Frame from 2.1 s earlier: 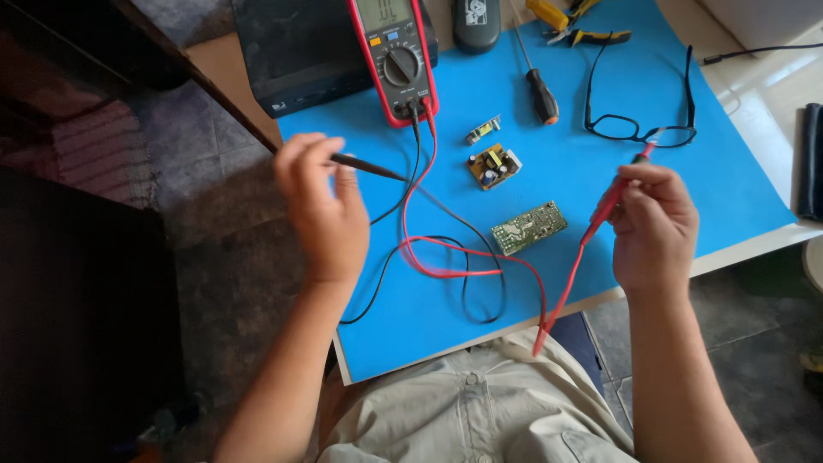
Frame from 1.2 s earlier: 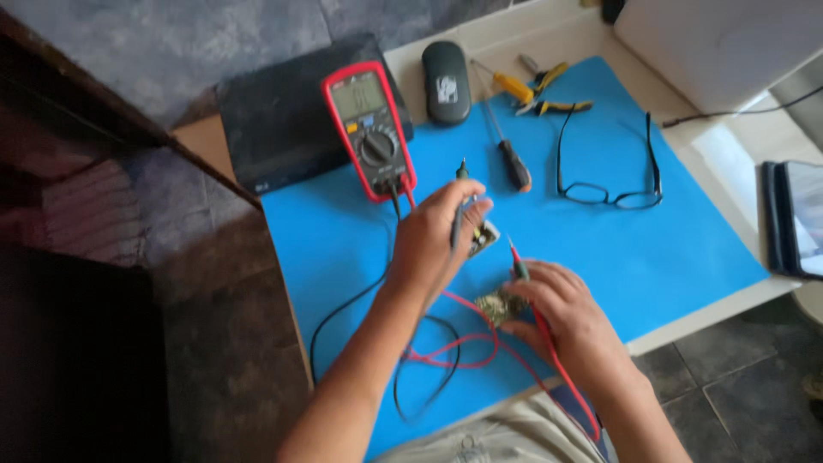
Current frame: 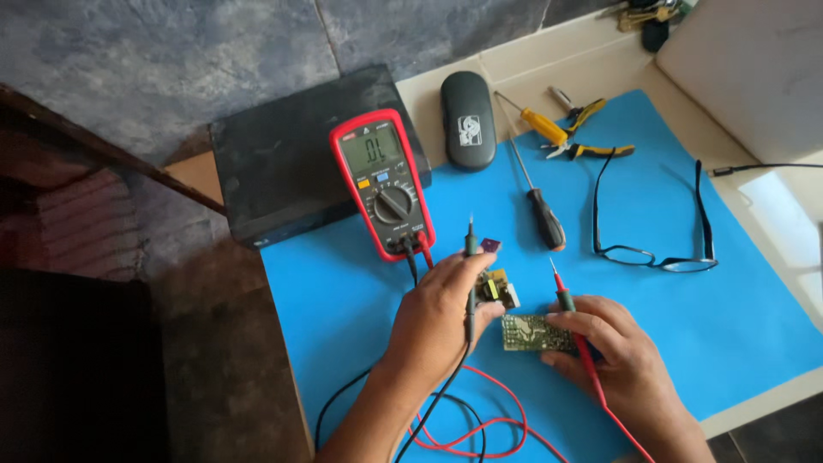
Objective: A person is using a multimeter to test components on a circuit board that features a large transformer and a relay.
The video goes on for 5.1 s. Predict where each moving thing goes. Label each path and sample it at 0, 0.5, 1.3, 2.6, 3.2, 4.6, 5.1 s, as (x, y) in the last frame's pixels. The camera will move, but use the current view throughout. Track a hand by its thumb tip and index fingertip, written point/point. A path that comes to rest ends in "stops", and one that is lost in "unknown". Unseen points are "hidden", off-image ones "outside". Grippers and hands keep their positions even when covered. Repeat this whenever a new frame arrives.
red multimeter probe: (576, 328) (577, 332) (582, 329) (600, 350) (605, 348) (609, 339) (639, 356)
black multimeter probe: (471, 280) (470, 272) (475, 271) (498, 304) (501, 309) (503, 310) (507, 364)
left hand: (500, 307)/(494, 256) (485, 281)/(484, 249) (495, 279)/(490, 249) (510, 337)/(519, 295) (514, 319)/(518, 311) (518, 324)/(520, 314) (529, 370)/(532, 326)
right hand: (546, 359)/(552, 319) (545, 359)/(552, 321) (546, 354)/(558, 314) (571, 367)/(579, 333) (577, 355)/(579, 331) (581, 351)/(589, 318) (646, 393)/(641, 328)

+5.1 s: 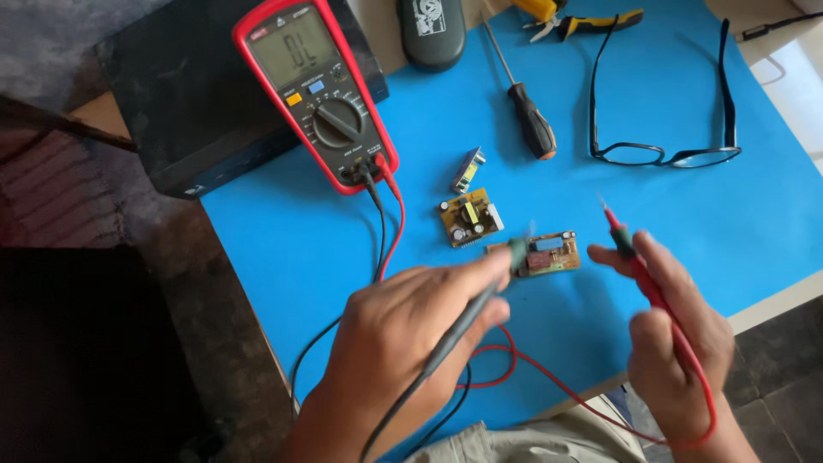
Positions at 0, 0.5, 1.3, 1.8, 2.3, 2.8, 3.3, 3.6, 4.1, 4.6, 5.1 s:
red multimeter probe: (640, 273) (589, 266) (571, 251) (570, 252) (573, 251) (632, 288) (620, 269) (614, 263) stops
black multimeter probe: (478, 302) (438, 330) (517, 324) (529, 306) (474, 336) (353, 363) (389, 268) (473, 264) stops
left hand: (507, 305)/(507, 255) (477, 324)/(468, 300) (515, 285)/(505, 269) (508, 270)/(499, 276) (485, 296)/(498, 274) (384, 350)/(383, 276) (369, 232)/(385, 194) (429, 237)/(446, 205) (328, 137)/(306, 157) (353, 137)/(323, 120) (358, 115)/(330, 144)
right hand: (647, 315)/(643, 239) (527, 304)/(569, 245) (534, 291)/(549, 240) (532, 287)/(550, 240) (534, 288)/(552, 242) (603, 306)/(610, 267) (591, 291)/(599, 243) (581, 290)/(592, 238) stops

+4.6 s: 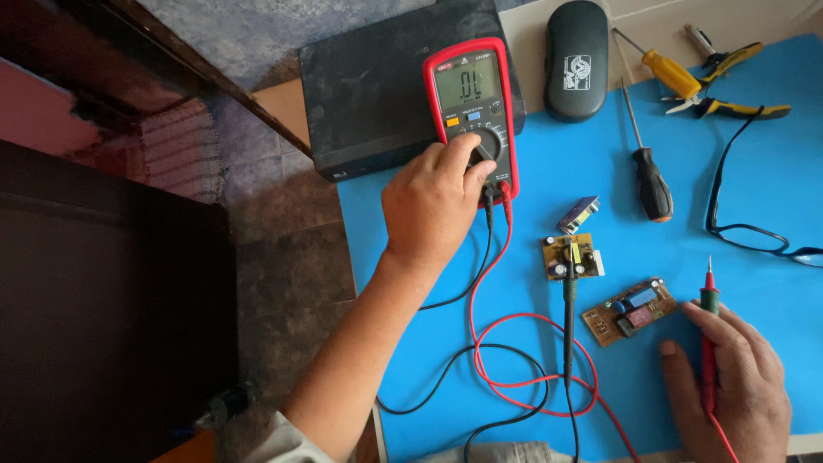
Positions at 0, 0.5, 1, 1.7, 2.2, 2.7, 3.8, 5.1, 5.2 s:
red multimeter probe: (709, 334) (708, 335) (709, 335) (708, 336) (707, 337) (707, 337) (716, 345) (744, 415) (747, 413)
black multimeter probe: (570, 300) (570, 300) (570, 300) (570, 300) (570, 300) (561, 297) (611, 364) (533, 301) (531, 304)
rectangular green and brown circuit board: (629, 311) (629, 311) (629, 311) (629, 311) (629, 311) (629, 311) (629, 317) (620, 330) (620, 330)
left hand: (490, 162)/(473, 143) (498, 145)/(466, 163) (499, 148)/(466, 160) (491, 149)/(463, 153) (534, 190)/(502, 194) (577, 301)/(541, 301) (606, 331)/(607, 329) (544, 328)/(575, 310) (549, 330)/(563, 311)
right hand: (665, 353)/(690, 308) (668, 354)/(691, 308) (669, 352)/(691, 309) (672, 350)/(689, 310) (671, 348)/(687, 309) (670, 350)/(687, 311) (678, 350)/(691, 317) (738, 427)/(721, 370) (748, 436)/(716, 374)

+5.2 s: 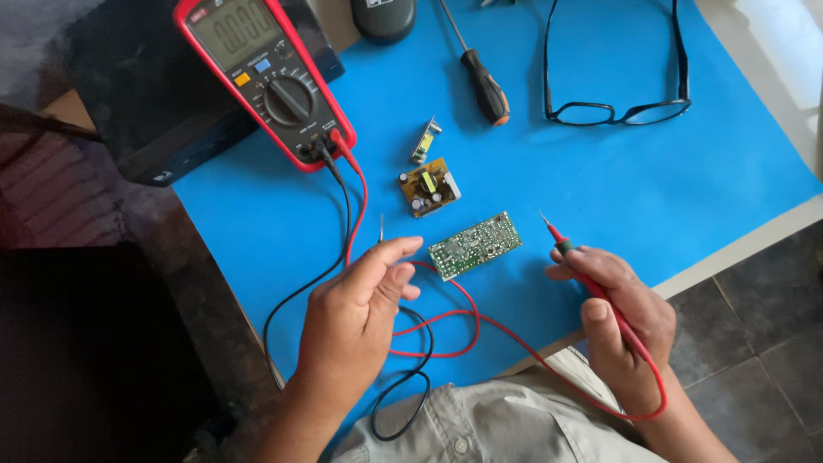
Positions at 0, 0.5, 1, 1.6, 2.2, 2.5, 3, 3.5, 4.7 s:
black multimeter probe: (381, 250) (413, 321) (465, 292) (459, 293) (462, 296) (465, 299) stops
left hand: (404, 270)/(419, 246) (426, 304)/(426, 257) (519, 283)/(510, 254) (505, 281)/(500, 255) (508, 281)/(503, 255) stops
right hand: (594, 307)/(570, 257) (561, 294)/(571, 261) (587, 290)/(577, 272) (573, 281)/(564, 269) (573, 277)/(565, 268) (572, 277)/(564, 266) (570, 274)/(563, 263) (571, 269)/(563, 263) (571, 266)/(561, 262)

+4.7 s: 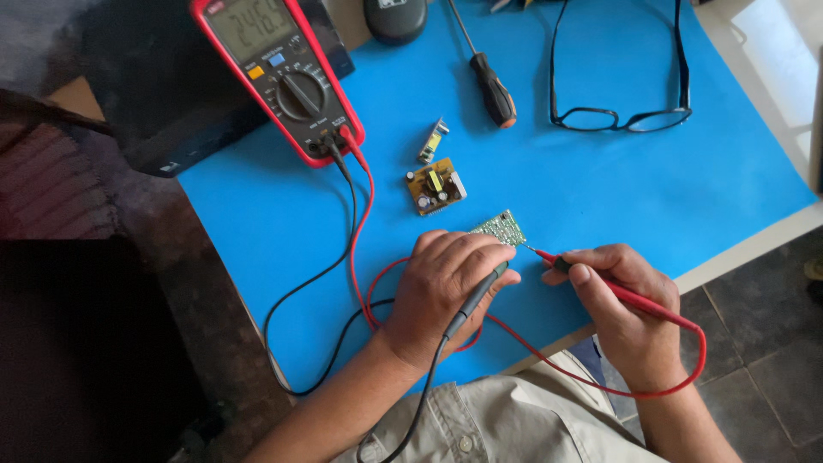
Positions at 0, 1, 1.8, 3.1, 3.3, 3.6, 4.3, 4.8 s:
black multimeter probe: (477, 296) (486, 296) (486, 294) (487, 294) (486, 294) (486, 293) (472, 271) (479, 216)
left hand: (519, 276)/(512, 253) (523, 280)/(514, 258) (522, 279)/(515, 256) (523, 278)/(513, 258) (523, 278)/(514, 257) (523, 278)/(514, 258) (534, 270)/(519, 245) (523, 238)/(509, 229)

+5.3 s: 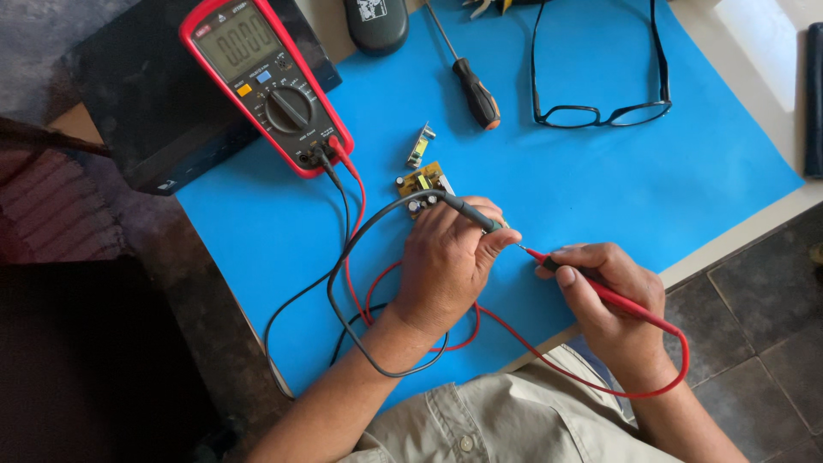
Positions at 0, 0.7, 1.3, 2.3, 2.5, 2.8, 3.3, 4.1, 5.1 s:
black multimeter probe: (472, 213) (473, 207) (471, 205) (451, 215) (439, 212) (425, 207) (421, 205) (421, 205) (459, 209)
rectangular green and brown circuit board: hidden hidden hidden (485, 247) (482, 250) (476, 256) (473, 260) (473, 263) (488, 254)
left hand: (518, 236)/(502, 224) (523, 230)/(499, 220) (521, 234)/(500, 220) (500, 231)/(496, 221) (486, 229)/(493, 226) (469, 217)/(481, 232) (464, 216)/(476, 218) (458, 217)/(473, 217) (500, 230)/(491, 232)
right hand: (563, 266)/(559, 262) (552, 270)/(548, 260) (563, 272)/(554, 264) (564, 271)/(555, 263) (567, 274)/(558, 266) (568, 281)/(559, 272) (567, 286)/(558, 277) (570, 290)/(562, 282) (567, 279)/(561, 277)

